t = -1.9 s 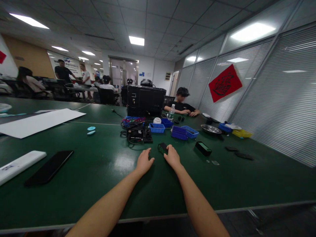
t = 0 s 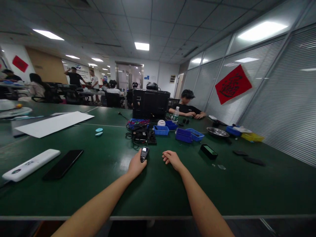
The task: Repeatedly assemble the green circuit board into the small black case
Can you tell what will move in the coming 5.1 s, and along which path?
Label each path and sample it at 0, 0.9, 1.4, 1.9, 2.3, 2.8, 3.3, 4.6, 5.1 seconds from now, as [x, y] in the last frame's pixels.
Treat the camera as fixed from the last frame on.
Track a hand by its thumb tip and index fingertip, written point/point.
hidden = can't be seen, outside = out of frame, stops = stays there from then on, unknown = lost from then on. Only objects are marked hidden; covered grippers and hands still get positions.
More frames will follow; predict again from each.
small black case: [144, 154] [100, 143] [121, 149] [152, 151] [160, 151] [179, 148] [180, 148] [165, 152] [161, 156]
left hand: [145, 160]/[142, 148] [104, 145]/[94, 143] [122, 152]/[116, 146] [155, 155]/[150, 147] [155, 155]/[157, 152] [154, 157]/[155, 154] [155, 158]/[156, 155] [155, 158]/[157, 156] [159, 164]/[162, 156]
right hand: [164, 153]/[163, 154] [164, 154]/[163, 154] [163, 154]/[162, 154] [164, 154]/[162, 153] [159, 155]/[163, 150] [179, 152]/[184, 151] [180, 152]/[185, 152] [168, 151]/[169, 155] [185, 147]/[187, 150]

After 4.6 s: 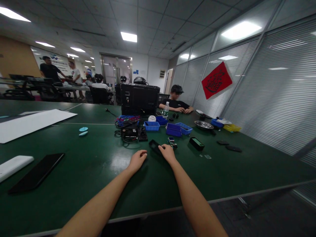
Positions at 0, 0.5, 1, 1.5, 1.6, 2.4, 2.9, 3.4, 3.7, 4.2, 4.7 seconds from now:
small black case: [156, 147] [152, 152] [152, 153] [152, 152] [152, 152] [149, 155] [149, 154] [149, 155] [149, 154] [148, 154] [163, 145]
green circuit board: [172, 142] [171, 142] [166, 143] [163, 144] [161, 144] [154, 148] [155, 140] [150, 147] [150, 150] [149, 151] [164, 143]
left hand: [146, 154]/[148, 152] [150, 160]/[153, 151] [150, 161]/[153, 152] [150, 161]/[153, 152] [150, 161]/[153, 152] [147, 160]/[144, 143] [145, 159]/[142, 143] [145, 159]/[142, 144] [145, 159]/[142, 143] [142, 157]/[140, 143] [143, 156]/[140, 144]
right hand: [159, 146]/[160, 150] [175, 141]/[177, 143] [167, 144]/[171, 142] [163, 147]/[166, 144] [162, 147]/[165, 143] [158, 153]/[156, 146] [159, 147]/[158, 141] [156, 152]/[155, 145] [155, 153]/[153, 146] [154, 155]/[152, 147] [162, 146]/[166, 145]

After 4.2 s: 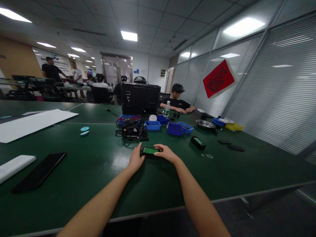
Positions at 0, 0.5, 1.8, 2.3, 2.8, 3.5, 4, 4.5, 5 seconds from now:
small black case: [150, 153] [165, 145] [153, 147] [150, 151] [145, 151] [116, 146] [78, 145] [87, 146] [113, 147]
green circuit board: [150, 151] [165, 143] hidden hidden hidden hidden hidden hidden hidden
left hand: [143, 156]/[141, 143] [144, 155]/[141, 144] [144, 155]/[142, 144] [145, 153]/[141, 144] [147, 157]/[142, 144] [118, 151]/[112, 146] [81, 148]/[71, 147] [91, 148]/[81, 146] [115, 151]/[109, 146]
right hand: [155, 155]/[154, 147] [164, 145]/[167, 144] [155, 154]/[156, 145] [154, 147]/[154, 147] [155, 147]/[155, 148] [158, 149]/[157, 149] stops

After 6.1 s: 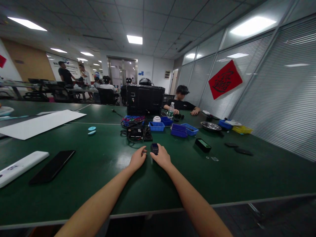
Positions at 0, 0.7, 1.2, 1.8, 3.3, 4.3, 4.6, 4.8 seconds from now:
small black case: [155, 149] [164, 146] [179, 143] [183, 138] [162, 155] stops
left hand: [145, 154]/[147, 147] [145, 156]/[148, 151] [145, 157]/[148, 153] stops
right hand: [152, 152]/[158, 144] [164, 149]/[169, 143] [178, 146]/[183, 146] [181, 140]/[188, 140] [173, 143]/[174, 145] [177, 146]/[182, 144] [180, 143]/[180, 146] [180, 143]/[180, 145]

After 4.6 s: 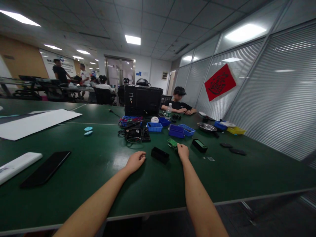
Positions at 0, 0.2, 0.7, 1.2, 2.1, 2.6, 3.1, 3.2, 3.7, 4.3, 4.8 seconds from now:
small black case: [160, 155] [160, 155] [160, 155] [160, 155] [158, 154] [157, 155] [158, 153] [158, 153] [162, 149] stops
green circuit board: [173, 144] [171, 146] [168, 145] [168, 144] [169, 142] [159, 148] [158, 151] [158, 151] [162, 148] [162, 149] hidden
left hand: [144, 158]/[147, 154] [144, 158]/[147, 154] [145, 158]/[147, 154] [146, 157]/[147, 150] [153, 158]/[153, 147] [153, 158]/[153, 147] [153, 158]/[152, 146] [153, 158]/[152, 146] [150, 154]/[150, 146] [151, 154]/[151, 148] [151, 154]/[152, 148]
right hand: [178, 144]/[177, 146] [178, 144]/[177, 146] [168, 149]/[171, 143] [167, 145]/[171, 142] [172, 145]/[173, 142] [164, 152]/[163, 147] [163, 154]/[161, 148] [163, 153]/[162, 149] [164, 152]/[165, 148] stops

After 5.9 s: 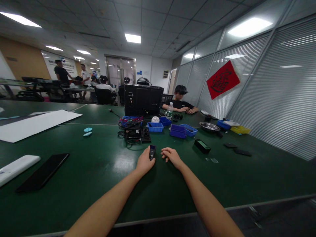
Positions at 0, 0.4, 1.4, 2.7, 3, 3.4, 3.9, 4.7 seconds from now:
small black case: [152, 152] [141, 152] [88, 144] [134, 150] [148, 149] [156, 151] [172, 146] [172, 145]
left hand: [153, 159]/[152, 146] [141, 157]/[139, 145] [92, 145]/[80, 143] [133, 155]/[131, 145] [149, 156]/[143, 145] [149, 162]/[151, 145] [148, 160]/[148, 146] [148, 160]/[148, 148]
right hand: [163, 152]/[162, 151] [167, 151]/[166, 151] [167, 152]/[165, 151] [165, 153]/[163, 152] [164, 150]/[161, 150] [154, 155]/[159, 145] [170, 149]/[176, 143] [171, 150]/[176, 145]

